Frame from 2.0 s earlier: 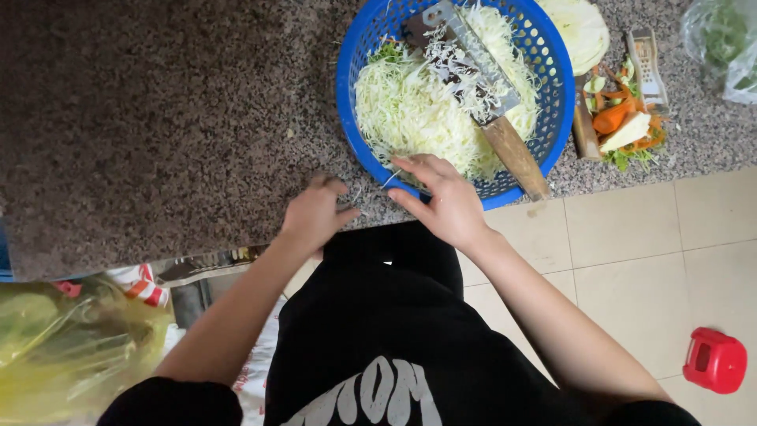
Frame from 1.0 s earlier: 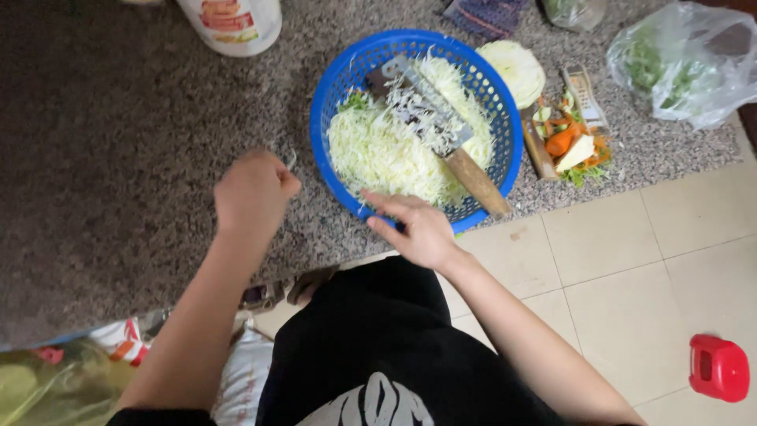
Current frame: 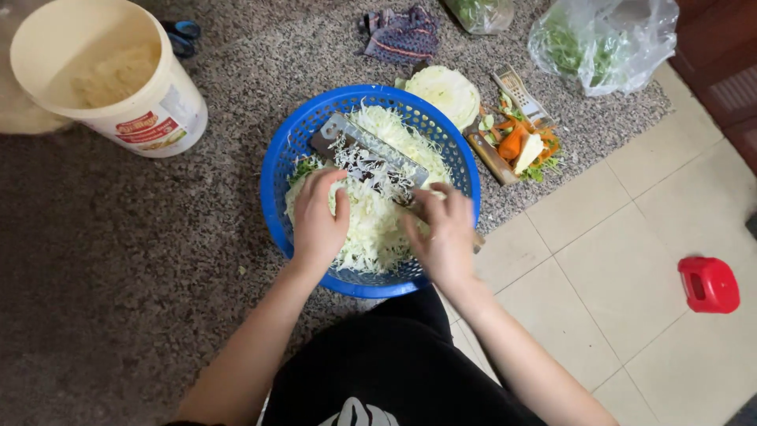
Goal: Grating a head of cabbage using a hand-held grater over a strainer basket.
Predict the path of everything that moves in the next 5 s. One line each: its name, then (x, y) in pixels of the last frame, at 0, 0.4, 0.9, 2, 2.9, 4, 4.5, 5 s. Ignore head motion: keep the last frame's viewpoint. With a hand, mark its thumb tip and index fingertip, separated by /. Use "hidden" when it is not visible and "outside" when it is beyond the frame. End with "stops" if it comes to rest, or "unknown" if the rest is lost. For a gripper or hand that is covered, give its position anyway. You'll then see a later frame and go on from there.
cleaver-style grater with wooden handle: (390, 174) (388, 172) (384, 169) (383, 154) (383, 146) (376, 149) (384, 146) (374, 152)
left hand: (342, 191)/(341, 175) (334, 172)/(320, 149) (346, 164)/(335, 136) (390, 193)/(387, 186) (403, 196)/(399, 170) (390, 188)/(385, 181) (379, 187)/(372, 175) (393, 172)/(385, 175)
right hand: (401, 217)/(412, 194) (421, 228)/(434, 200) (424, 231)/(440, 204) (421, 226)/(443, 198) (420, 220)/(443, 193) (417, 221)/(439, 195) (422, 220)/(443, 193) (415, 225)/(435, 196)

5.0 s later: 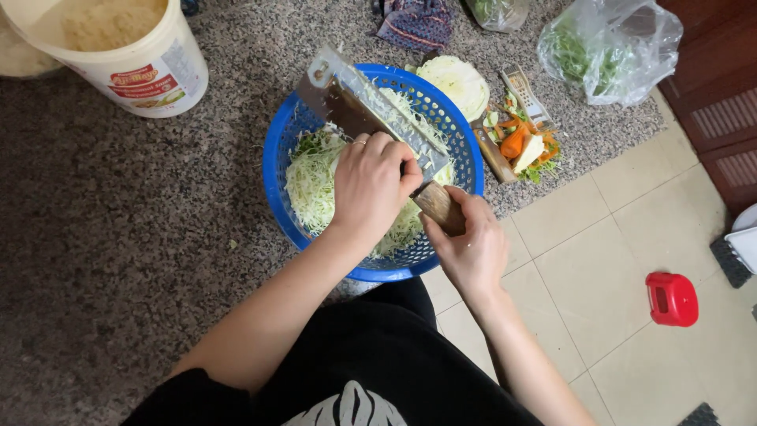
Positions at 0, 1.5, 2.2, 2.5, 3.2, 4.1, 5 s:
cleaver-style grater with wooden handle: (393, 138) (405, 138) (399, 146) (393, 145) (387, 144) (379, 146) (426, 146)
left hand: (412, 161)/(404, 163) (364, 133)/(350, 121) (348, 95)/(339, 75) (357, 99)/(343, 71) (420, 148)/(387, 115) (394, 133)/(385, 134) (346, 188)/(350, 178)
right hand: (425, 218)/(450, 190) (432, 216)/(458, 192) (425, 218)/(449, 193) (422, 219)/(446, 191) (418, 220)/(443, 191) (415, 223)/(437, 192) (457, 200)/(423, 207)

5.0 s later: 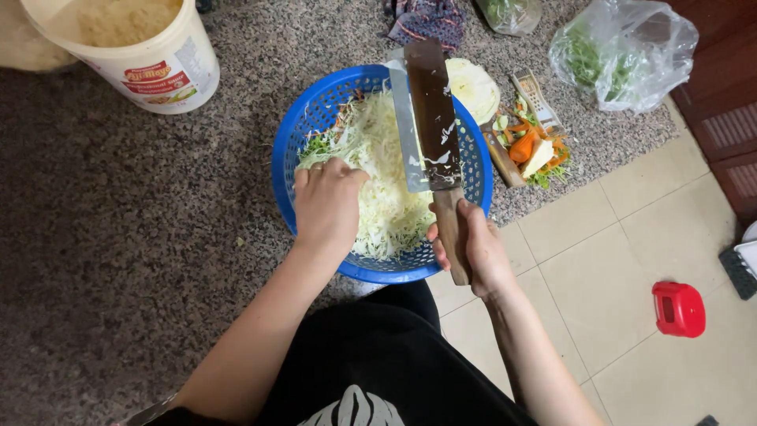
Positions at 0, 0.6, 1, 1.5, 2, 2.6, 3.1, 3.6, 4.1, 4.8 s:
cleaver-style grater with wooden handle: (435, 148) (417, 141) (438, 141) (414, 136) (431, 147) (417, 157) (445, 162) (442, 189) stops
left hand: (355, 188)/(358, 178) (440, 170)/(436, 159) (369, 164)/(364, 166) (425, 135)/(414, 137) (338, 115)/(333, 100) (332, 104)/(334, 105) (346, 184)/(334, 163) (324, 181)/(324, 164) (304, 175)/(305, 161) (342, 193)/(374, 180)
right hand: (465, 203)/(431, 208) (452, 207)/(429, 235) (465, 203)/(435, 208) (447, 207)/(429, 227) (460, 212)/(441, 223) (459, 220)/(446, 244) (474, 220)/(483, 203) (488, 194)/(511, 169) (618, 258)/(581, 178) (392, 246)/(359, 167)

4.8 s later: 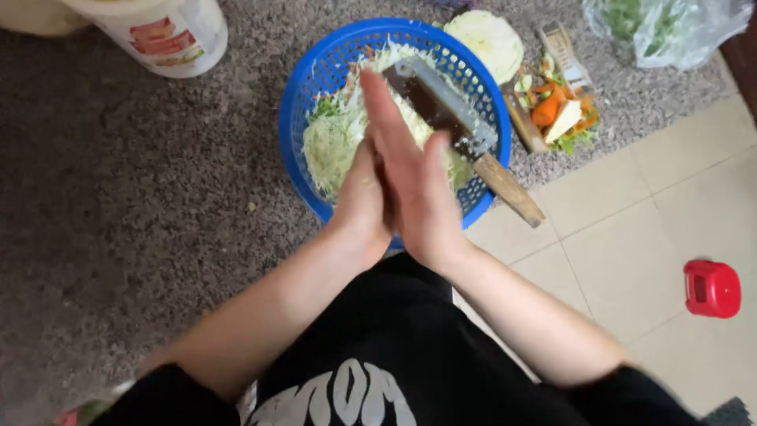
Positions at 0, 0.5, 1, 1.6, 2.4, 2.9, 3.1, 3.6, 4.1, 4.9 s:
half head of cabbage: (485, 46) (485, 46) (485, 46) (485, 46) (485, 46) (485, 46) (485, 46) (508, 53) (489, 62) (624, 37)
left hand: (366, 132)/(399, 123) (334, 125)/(393, 121) (338, 110)/(401, 102) (397, 123)/(445, 120) (370, 121)/(371, 105) (376, 142)/(361, 145) (372, 139)/(360, 146) (365, 136)/(364, 132) (360, 137)/(351, 141) (337, 147)/(336, 99)
right hand: (420, 155)/(384, 87) (486, 143)/(451, 155) (353, 233)/(341, 205) (425, 167)/(464, 165) (637, 188)/(669, 198) (602, 215)/(630, 218) (565, 165)/(602, 151) (501, 96)/(517, 14) (507, 95)/(492, 40) (635, 53)/(599, 36)

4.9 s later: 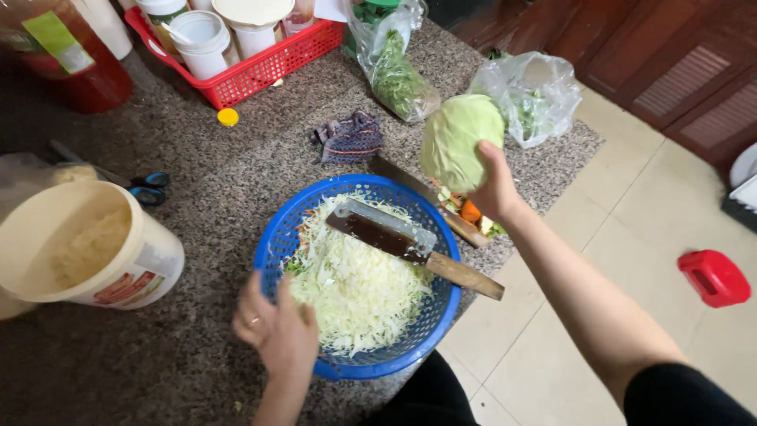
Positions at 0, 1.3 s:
cleaver-style grater with wooden handle: (406, 246) (404, 262)
half head of cabbage: (462, 143) (297, 335)
left hand: (303, 307)/(283, 271) (239, 326)/(292, 278)
right hand: (479, 145)/(454, 133) (433, 303)/(437, 269)

